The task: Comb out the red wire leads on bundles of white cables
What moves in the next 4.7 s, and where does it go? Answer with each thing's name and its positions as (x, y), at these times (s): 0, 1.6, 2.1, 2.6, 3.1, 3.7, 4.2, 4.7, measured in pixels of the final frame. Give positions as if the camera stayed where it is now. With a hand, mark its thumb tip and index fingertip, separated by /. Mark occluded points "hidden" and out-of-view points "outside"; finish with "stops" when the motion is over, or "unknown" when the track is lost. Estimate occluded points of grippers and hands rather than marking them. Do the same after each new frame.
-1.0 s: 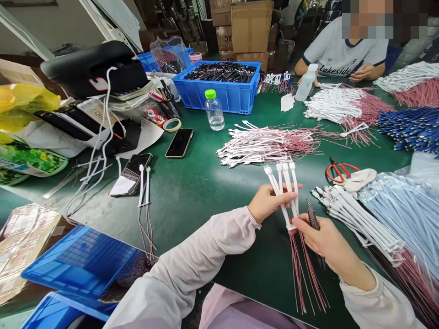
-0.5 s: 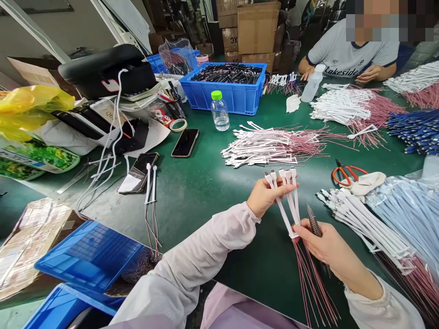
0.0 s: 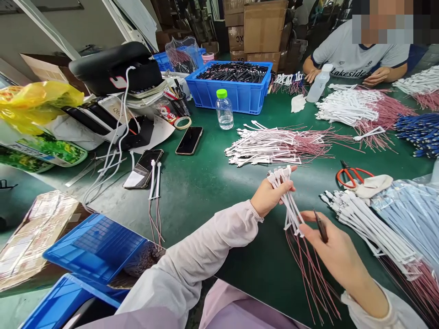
white cable bundle with red leads: (295, 228) (339, 240) hidden hidden hidden hidden hidden hidden
white cable bundle with red leads: hidden hidden hidden (302, 161) (312, 195) (305, 200) (308, 202) (307, 204)
metal utility knife: hidden (372, 238) (360, 229) (348, 220) (346, 214) (333, 221) (335, 218) (327, 220)
left hand: (298, 182)/(296, 168) (309, 231)/(323, 210) (272, 150)/(273, 148) (306, 161)/(294, 168) (310, 201)/(301, 201) (303, 198)/(300, 202) (306, 202)/(300, 202) (304, 202)/(301, 202)

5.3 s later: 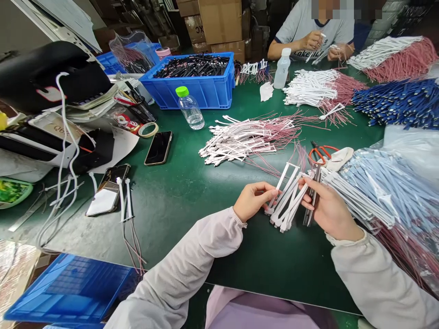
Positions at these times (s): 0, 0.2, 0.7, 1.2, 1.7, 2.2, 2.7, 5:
white cable bundle with red leads: (293, 186) (295, 186) (281, 198) (273, 189) (274, 197) (275, 199) (271, 207) (271, 216)
metal utility knife: (312, 196) (313, 193) (299, 207) (294, 210) (295, 209) (293, 212) (292, 217) (290, 212)
left hand: (281, 192)/(277, 197) (285, 196)/(281, 201) (287, 195)/(280, 194) (272, 186)/(272, 176) (276, 199)/(276, 190) (275, 200)/(280, 190) (271, 184)/(275, 196) (262, 176)/(271, 166)
right hand: (304, 178)/(300, 183) (306, 177)/(302, 180) (286, 194)/(284, 204) (277, 202)/(279, 206) (277, 204)/(276, 205) (276, 209)/(278, 204) (270, 207)/(280, 211) (274, 215)/(273, 224)

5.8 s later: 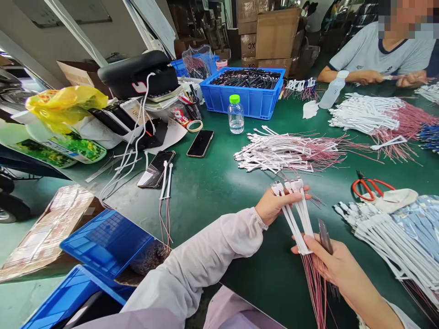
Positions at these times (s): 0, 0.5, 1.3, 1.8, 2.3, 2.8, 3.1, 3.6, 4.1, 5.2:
white cable bundle with red leads: (305, 245) (301, 258) (302, 281) (301, 280) (299, 279) (297, 279) (297, 279) (297, 280) (302, 279) (308, 257)
metal utility knife: (328, 254) (329, 251) (331, 231) (330, 229) (328, 231) (329, 229) (329, 229) (328, 229) (326, 230) (328, 255)
left hand: (306, 195)/(309, 188) (301, 190)/(302, 194) (309, 208)/(311, 211) (311, 208)/(311, 211) (310, 209)/(311, 212) (312, 209)/(310, 213) (312, 209)/(310, 214) (312, 209)/(310, 214) (314, 209)/(310, 213) (315, 208)/(310, 210)
right hand: (302, 234)/(295, 248) (319, 233)/(309, 228) (323, 229)/(319, 220) (322, 229)/(318, 220) (322, 230)/(316, 219) (322, 230)/(316, 221) (321, 229)/(316, 220) (321, 229)/(316, 220) (319, 228)/(312, 224) (308, 230)/(316, 246)

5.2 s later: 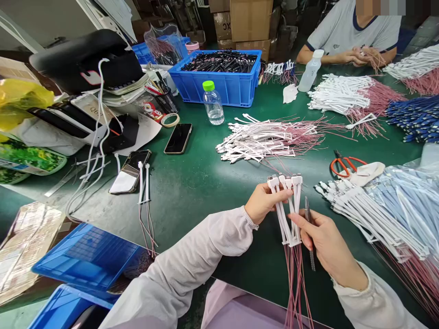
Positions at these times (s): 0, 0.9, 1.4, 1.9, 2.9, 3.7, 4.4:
white cable bundle with red leads: (292, 238) (279, 227) (264, 216) (260, 215) (260, 214) (261, 214) (277, 230)
metal utility knife: (310, 233) (308, 223) (320, 231) (320, 232) (318, 230) (323, 232) (295, 225)
left hand: (296, 191)/(292, 193) (280, 174)/(282, 182) (294, 191)/(286, 203) (291, 196)/(286, 201) (285, 196)/(288, 199) (298, 192)/(288, 203) (283, 177)/(285, 174)
right hand: (291, 213)/(299, 226) (306, 204)/(299, 200) (311, 206)/(299, 192) (310, 206)/(297, 193) (309, 207)/(298, 194) (320, 203)/(313, 215) (280, 219)/(282, 215)

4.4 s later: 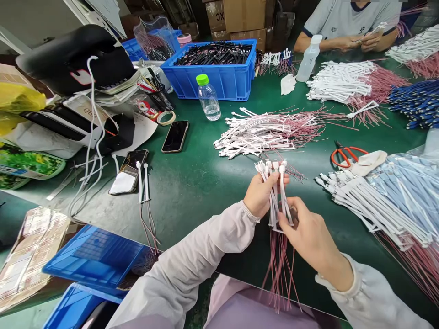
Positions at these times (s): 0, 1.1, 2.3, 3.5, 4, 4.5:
white cable bundle with red leads: (278, 224) (304, 230) (284, 223) (417, 199) hidden hidden
small white cable bundle with red leads: hidden hidden hidden hidden (265, 126) (307, 194)
metal utility knife: (295, 218) (309, 214) (308, 228) hidden hidden (336, 203)
left hand: (281, 170)/(284, 168) (282, 216)/(305, 182) (288, 176)/(287, 175) (261, 153)/(270, 146) (268, 127)/(265, 132) (319, 196)/(306, 201)
right hand: (280, 213)/(282, 209) (293, 210)/(293, 219) (282, 214)/(294, 225) unknown

